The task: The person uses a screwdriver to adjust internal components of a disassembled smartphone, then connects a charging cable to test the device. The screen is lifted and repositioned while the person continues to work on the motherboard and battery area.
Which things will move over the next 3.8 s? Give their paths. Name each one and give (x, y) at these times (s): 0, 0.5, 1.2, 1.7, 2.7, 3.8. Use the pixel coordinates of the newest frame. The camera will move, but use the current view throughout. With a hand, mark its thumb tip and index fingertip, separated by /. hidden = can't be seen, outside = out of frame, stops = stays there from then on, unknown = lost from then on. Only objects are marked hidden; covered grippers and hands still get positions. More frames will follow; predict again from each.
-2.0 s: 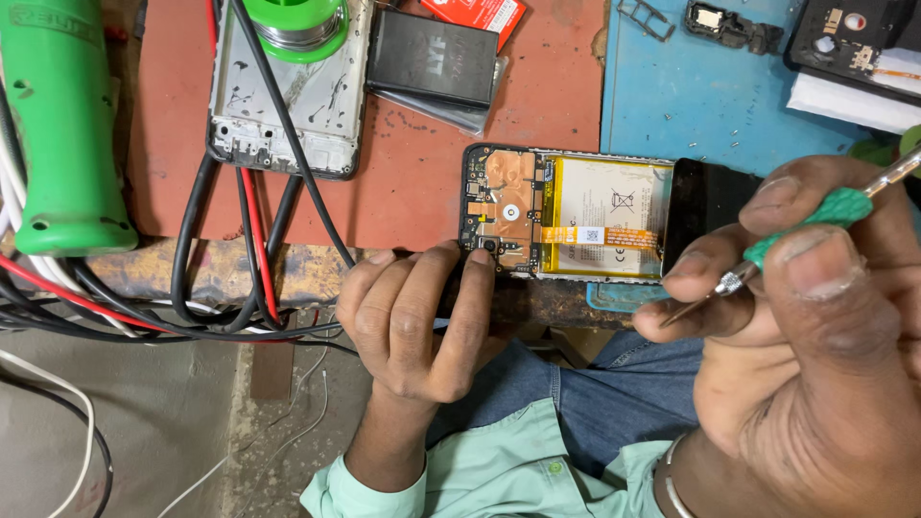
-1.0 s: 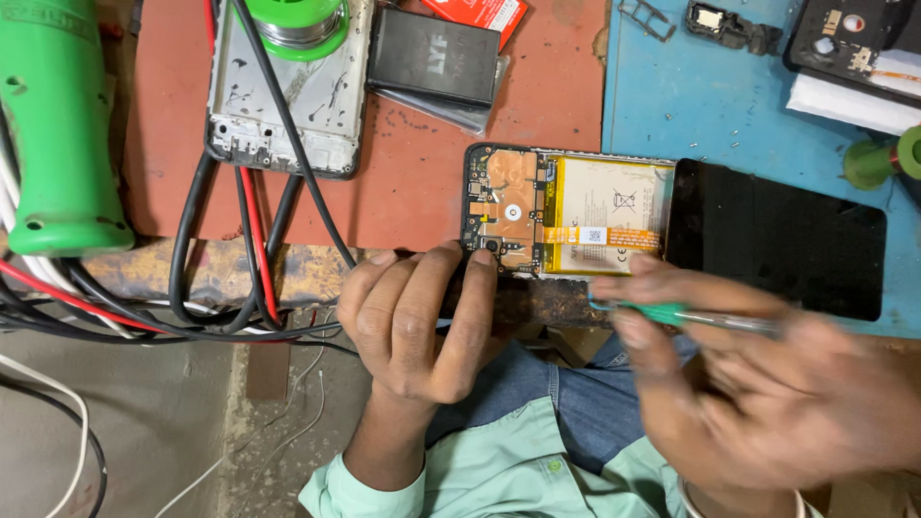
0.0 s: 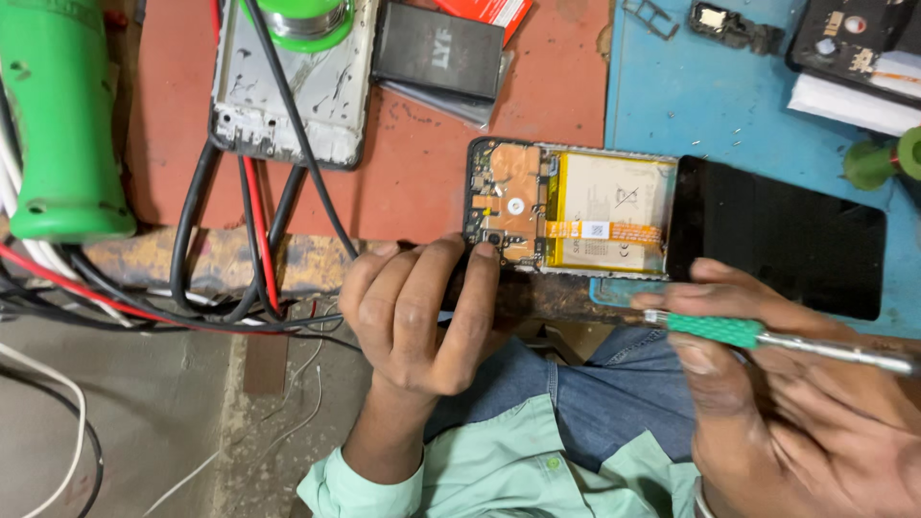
green-grip precision screwdriver: (734, 334) (643, 319) (759, 299) (783, 310) (828, 314) (808, 368)
left hand: (487, 272)/(484, 247) (489, 267)/(490, 248) (490, 278)/(483, 249) (503, 286)/(486, 253) (503, 282)/(488, 245) (675, 506)/(624, 392)
right hand: (621, 305)/(639, 199) (669, 342)/(719, 288) (716, 322)/(898, 234) (779, 341)/outside (787, 343)/outside (746, 368)/(739, 342)

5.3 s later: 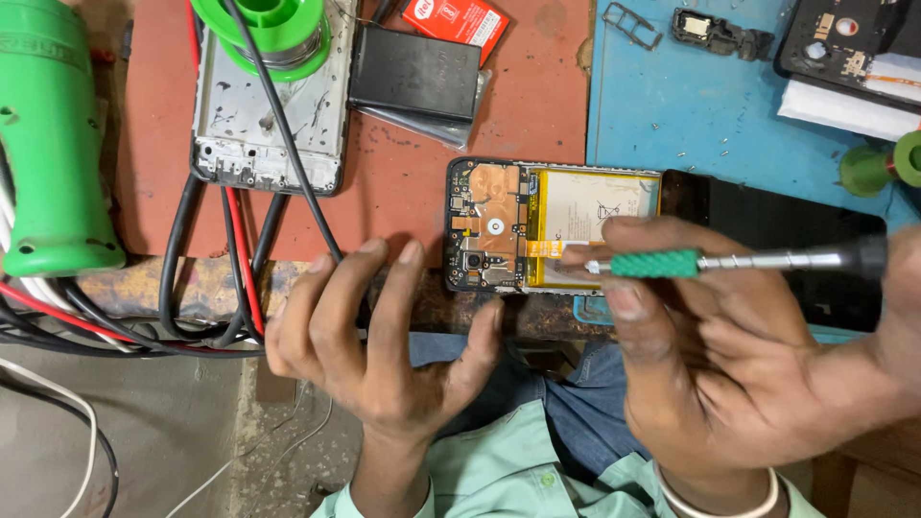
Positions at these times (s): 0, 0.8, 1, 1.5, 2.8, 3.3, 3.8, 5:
green-grip precision screwdriver: (679, 263) (597, 207) (600, 224) (710, 240) (642, 308) (609, 284) (619, 305) (609, 298)
left hand: (489, 301)/(409, 256) (486, 304)/(424, 241) (501, 392)/(480, 368) (434, 384)/(416, 370) (464, 385)/(428, 406) (548, 367)/(515, 360) (523, 304)/(440, 136) (511, 288)/(440, 139)
right hand: (616, 284)/(637, 241) (580, 252)/(697, 202) (588, 260)/(687, 214) (641, 253)/(681, 199) (610, 314)/(826, 323) (588, 298)/(758, 307) (665, 332)/(587, 294) (622, 347)/(609, 284)

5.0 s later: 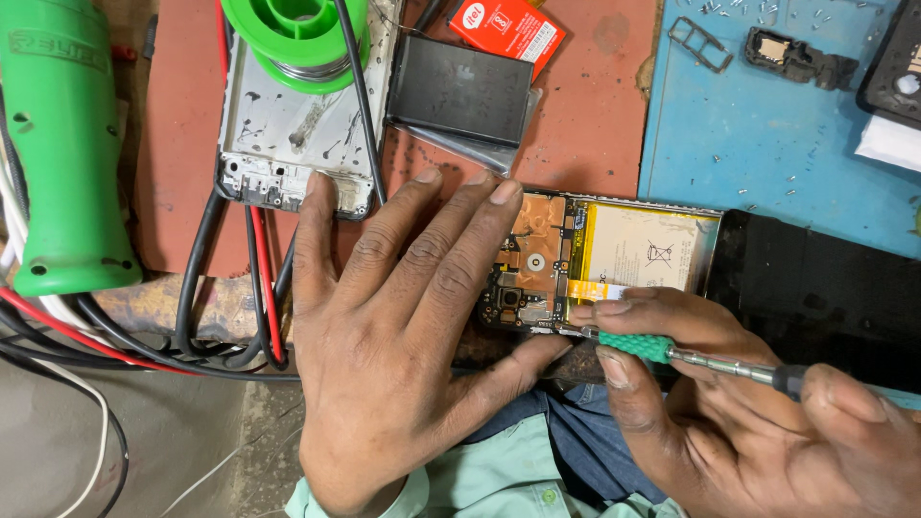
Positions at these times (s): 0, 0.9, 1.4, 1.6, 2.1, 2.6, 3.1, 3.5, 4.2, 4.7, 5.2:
green-grip precision screwdriver: (655, 348) (655, 353) (627, 344) (617, 348) (621, 348) (622, 345) (678, 346) (662, 339) (666, 330) (663, 338) (666, 341)
right hand: (667, 405)/(654, 331) (764, 348)/(630, 342) (751, 376)/(616, 331) (729, 389)/(599, 340) (721, 411)/(613, 366) (695, 394)/(581, 339) (659, 378)/(771, 358) (649, 351)/(820, 345) (651, 356)/(805, 330) (628, 369)/(637, 313) (637, 373)/(650, 357)

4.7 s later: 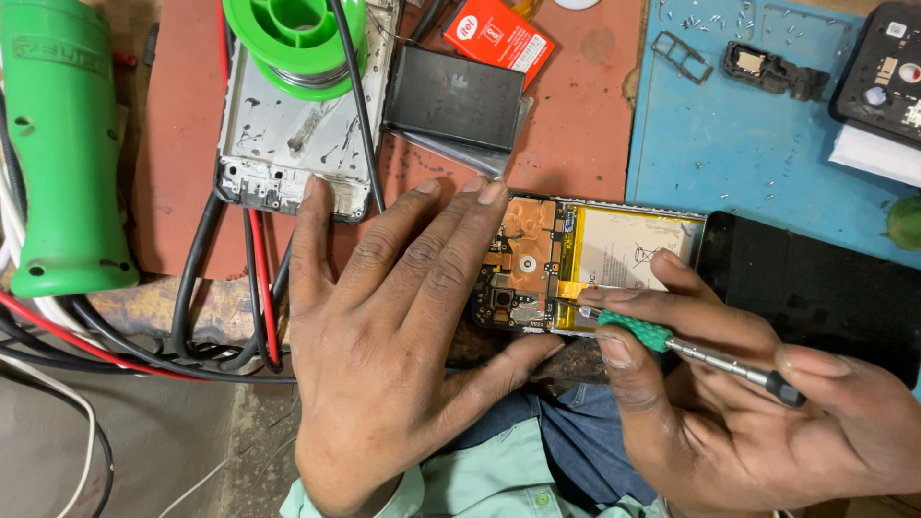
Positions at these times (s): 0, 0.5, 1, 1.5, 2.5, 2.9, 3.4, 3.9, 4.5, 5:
green-grip precision screwdriver: (653, 337) (656, 340) (654, 343) (643, 345) (633, 329) (645, 346) (712, 397) (687, 393) hidden hidden
left hand: (551, 339)/(483, 188) (555, 340)/(489, 190) (555, 345)/(489, 194) (554, 345)/(491, 198) (550, 344)/(488, 195) (555, 345)/(494, 195) (560, 351)/(499, 202) (561, 355)/(502, 209) (562, 364)/(506, 220) (445, 494)/(427, 482)
right hand: (619, 366)/(628, 312) (628, 371)/(641, 356) (611, 331)/(643, 289) (624, 363)/(767, 347) (601, 372)/(602, 318) (725, 367)/(637, 333) (665, 400)/(698, 374) (657, 422)/(695, 360) outside (831, 442)/(851, 411)

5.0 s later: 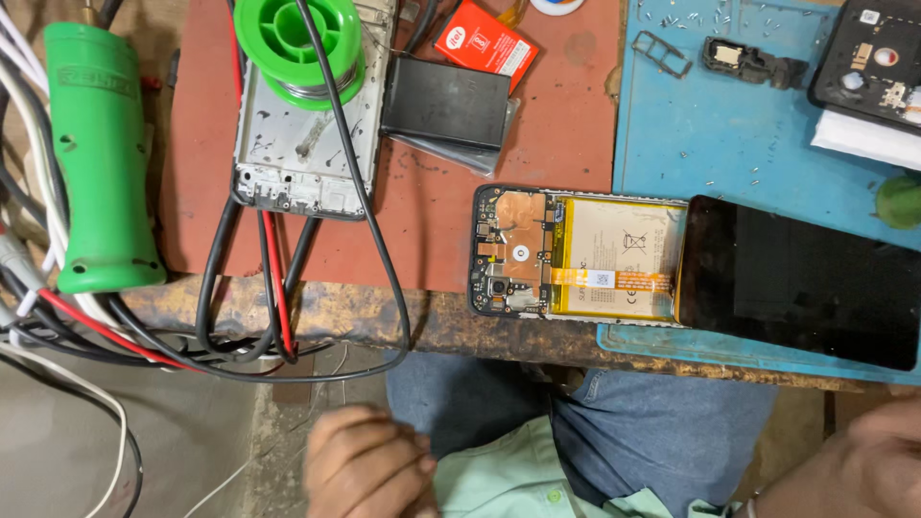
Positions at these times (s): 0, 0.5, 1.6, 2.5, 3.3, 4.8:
green-grip precision screwdriver: hidden hidden (890, 242) hidden hidden outside
black phone screen panel: (800, 282) (800, 282) (756, 259) (601, 223) stops
thin black USB cable: hidden hidden hidden (488, 423) (497, 404) (396, 454)
multimeter probes with red and black leads: (20, 259) (20, 259) (20, 259) (20, 259) (20, 259) outside
left hand: (444, 467)/(429, 458) (416, 335)/(402, 320) (487, 348)/(478, 344) outside/(715, 496) outside (47, 365)/(29, 357)
right hand: (836, 417)/(855, 386) (800, 403)/(877, 357) (799, 330)/(884, 250) (873, 434)/(920, 379) (777, 479)/(789, 445) outside/(474, 473)

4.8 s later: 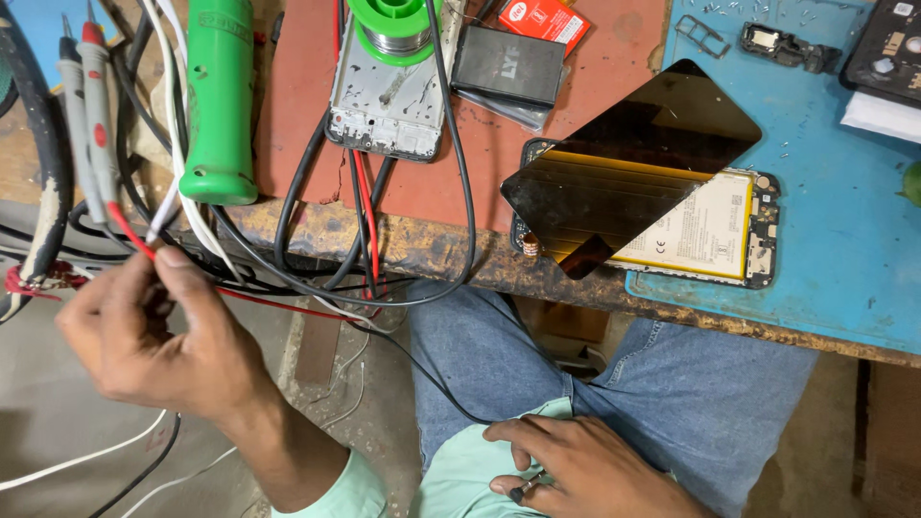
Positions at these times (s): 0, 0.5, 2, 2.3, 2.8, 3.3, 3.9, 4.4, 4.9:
green-grip precision screwdriver: (530, 486) (532, 477) (290, 397) (252, 371) (208, 141) (296, 415) (323, 369) (541, 407) (898, 385)
black charging cable: hidden hidden (178, 296) (188, 285) (196, 309) (204, 329) (229, 331) (427, 372) (660, 378)
multimeter probes with red and black leads: (89, 129) (47, 22) (72, 178) (79, 147) (70, 92) (60, 26) (60, 26) (60, 26) hidden
white cable: (176, 129) (176, 129) (118, 206) (157, 176) (212, 154) (259, 135) stops
left hand: (174, 260)/(161, 252) (35, 162)/(13, 138) (56, 254)/(93, 260) (9, 295)/(59, 258) (173, 307)/(174, 275) (28, 438)/(80, 381) (55, 501)/(107, 490) outside/(473, 517) (680, 509)/(690, 482)
right hand: (501, 491)/(498, 438) (503, 492)/(498, 441) (270, 376)/(276, 301) (230, 346)/(234, 315) (199, 351)/(198, 284) (275, 455)/(237, 354) (242, 393)/(241, 306) (449, 391)/(448, 328) (798, 311)/(852, 294)

